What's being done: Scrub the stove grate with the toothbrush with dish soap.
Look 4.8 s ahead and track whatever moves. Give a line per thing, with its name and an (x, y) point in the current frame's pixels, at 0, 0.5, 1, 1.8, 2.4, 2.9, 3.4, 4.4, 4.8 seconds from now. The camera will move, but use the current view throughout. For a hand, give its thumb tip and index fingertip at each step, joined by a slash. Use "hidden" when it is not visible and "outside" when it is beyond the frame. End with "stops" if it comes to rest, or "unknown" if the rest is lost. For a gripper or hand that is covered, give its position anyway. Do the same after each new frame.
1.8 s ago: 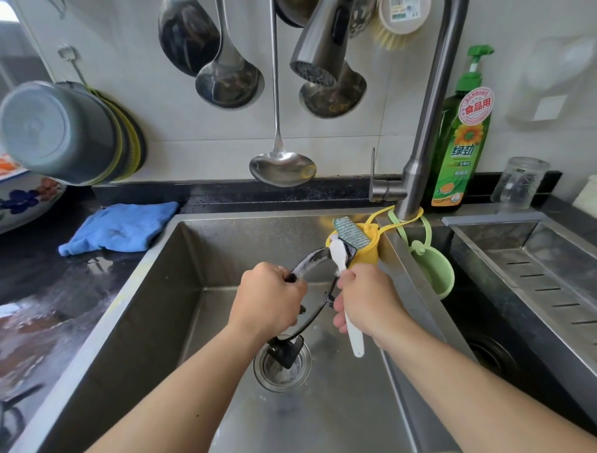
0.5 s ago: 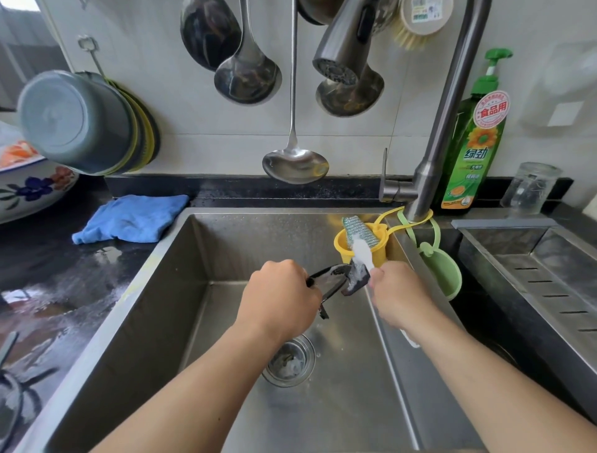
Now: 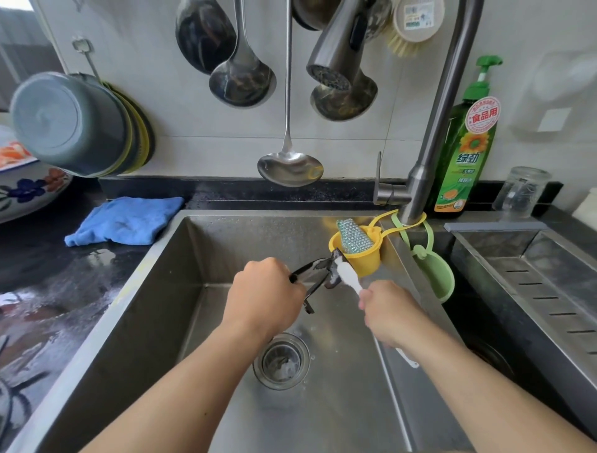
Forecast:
black round stove grate: (312, 280) (300, 297) (298, 299) (308, 301) (309, 301) (303, 317) (301, 311) (309, 327) (303, 322)
white toothbrush: (364, 297) (350, 287) (344, 294) (360, 282) (341, 274) (309, 296) (330, 278) (370, 276) (343, 253)
left hand: (292, 282)/(280, 295) (290, 279)/(288, 294) (285, 276)/(283, 290) (300, 280)/(296, 298) (301, 283)/(295, 297) (274, 225)/(306, 283) (256, 221)/(302, 281) (311, 285)/(308, 317) (299, 296)/(285, 303)
right hand: (368, 294)/(365, 303) (354, 283)/(352, 295) (349, 289)/(349, 300) (364, 271)/(356, 285) (345, 272)/(338, 291) (313, 291)/(317, 316) (328, 271)/(332, 296) (349, 277)/(359, 290) (333, 247)/(333, 287)

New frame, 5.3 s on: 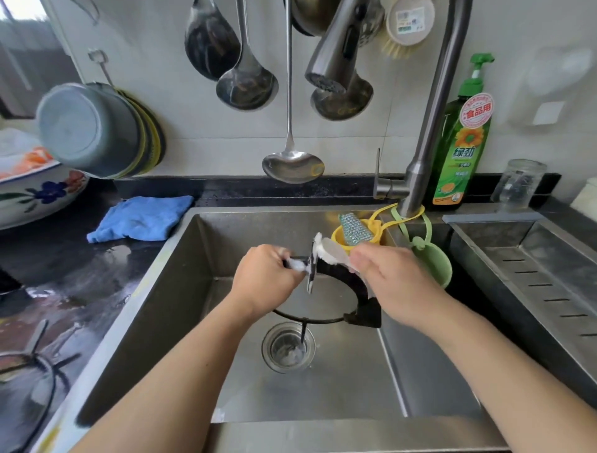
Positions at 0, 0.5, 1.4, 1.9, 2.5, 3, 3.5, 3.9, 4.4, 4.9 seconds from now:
black round stove grate: (315, 294) (318, 304) (317, 288) (333, 271) (328, 287) (332, 283) (323, 286) (328, 277) (326, 272) (328, 272)
white toothbrush: (347, 262) (340, 285) (349, 256) (325, 262) (339, 256) (347, 256) (336, 268) (344, 259) (338, 258) (349, 250)
left hand: (295, 265)/(280, 275) (298, 275)/(281, 283) (290, 263)/(286, 269) (307, 262)/(297, 267) (308, 265)/(297, 278) (311, 259)/(303, 274) (297, 256)/(304, 274) (305, 258)/(296, 276) (302, 258)/(292, 271) (302, 256)/(292, 267)
right hand: (353, 252)/(358, 276) (345, 276)/(357, 299) (352, 257)/(353, 268) (328, 260)/(336, 281) (340, 254)/(346, 276) (347, 256)/(355, 275) (339, 269)/(350, 286) (347, 260)/(353, 273) (339, 263)/(345, 276) (352, 254)/(354, 267)

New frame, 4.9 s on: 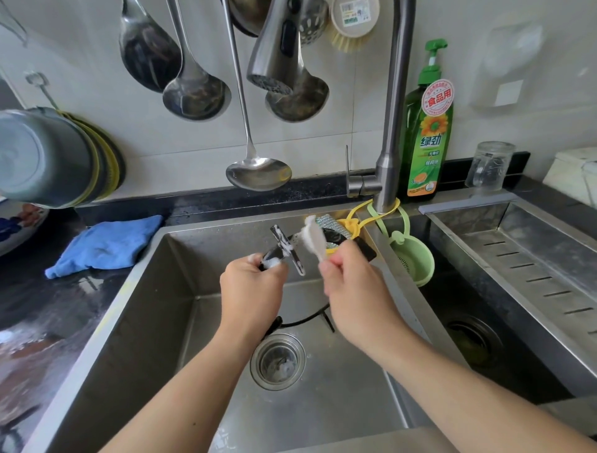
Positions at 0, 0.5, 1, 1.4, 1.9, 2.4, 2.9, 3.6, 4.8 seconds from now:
black round stove grate: (303, 280) (302, 285) (297, 290) (300, 288) (301, 283) (296, 279) (313, 332) (293, 300) (308, 306)
white toothbrush: (322, 254) (339, 253) (312, 265) (317, 263) (320, 259) (375, 279) (352, 274) (310, 274) (328, 276)
left hand: (275, 266)/(263, 280) (270, 266)/(261, 285) (269, 264)/(268, 287) (275, 272)/(264, 279) (272, 269)/(261, 279) (264, 273)/(250, 272) (289, 289)/(294, 304) (278, 288)/(270, 289) (291, 289)/(279, 301)
right hand: (325, 258)/(329, 271) (342, 253)/(346, 270) (315, 268)/(327, 284) (319, 265)/(328, 279) (323, 261)/(328, 275) (353, 244)/(351, 254) (344, 275)/(344, 283) (317, 279)/(325, 305) (327, 270)/(326, 299)

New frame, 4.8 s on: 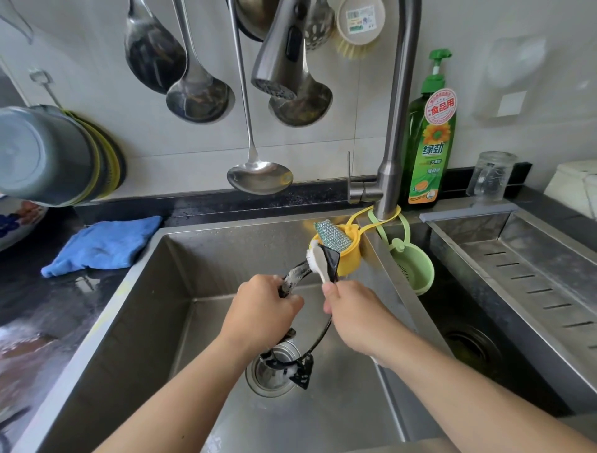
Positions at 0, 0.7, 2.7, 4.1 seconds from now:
black round stove grate: (306, 313) (286, 349) (265, 364) (262, 369)
white toothbrush: (327, 282) (344, 308) (311, 292) (313, 317)
left hand: (290, 295)/(277, 307) (295, 307)/(267, 330) (250, 338)/(260, 318) (256, 338)/(266, 321)
right hand: (326, 276)/(324, 306) (342, 305)/(342, 318) (322, 291)/(325, 308) (309, 319)/(317, 333)

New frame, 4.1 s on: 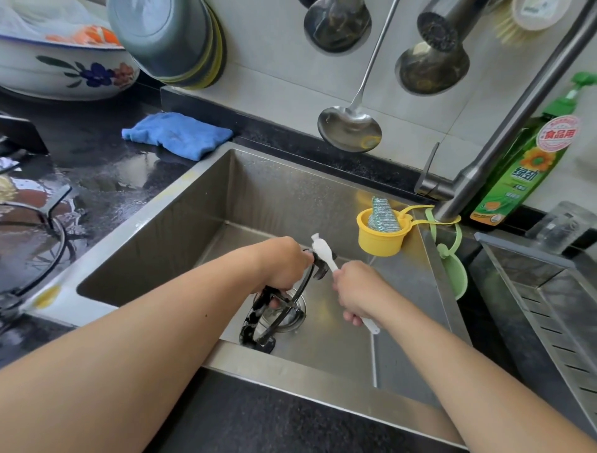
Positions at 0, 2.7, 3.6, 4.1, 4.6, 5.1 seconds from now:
black round stove grate: (282, 299) (280, 293) (283, 295) (286, 282) (290, 269) (318, 239)
white toothbrush: (340, 277) (344, 260) (342, 260) (347, 270) (386, 253) (391, 253)
left hand: (288, 270)/(299, 261) (303, 258)/(295, 261) (292, 258)/(299, 262) unknown
right hand: (336, 277)/(337, 293) (356, 260)/(352, 284) (353, 280)/(349, 275) (353, 266)/(347, 280) (385, 240)/(373, 256) (383, 234)/(378, 240)

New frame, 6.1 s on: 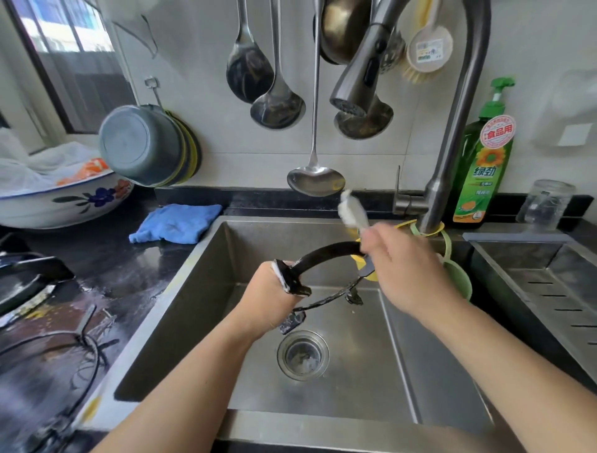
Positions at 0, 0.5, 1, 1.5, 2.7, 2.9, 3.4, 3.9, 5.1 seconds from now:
black round stove grate: (325, 276) (338, 277) (340, 282) (334, 277) (332, 286) (328, 289) (327, 285) (324, 288) (330, 298)
white toothbrush: (360, 224) (312, 272) (308, 274) (303, 282) (318, 273) (325, 271) (318, 280) (353, 258) (329, 286)
left hand: (304, 292)/(302, 296) (311, 292)/(318, 308) (312, 294)/(308, 306) (301, 292)/(298, 299) (320, 290)/(305, 298) (316, 288)/(308, 296) (312, 287)/(310, 297) (305, 288)/(295, 295) (308, 304)/(315, 298)
right hand: (367, 227)/(369, 255) (318, 277)/(327, 309) (316, 277)/(327, 312) (315, 286)/(326, 319) (323, 274)/(343, 303) (332, 272)/(355, 304) (324, 282)/(347, 310) (359, 258)/(372, 293) (335, 286)/(342, 310)

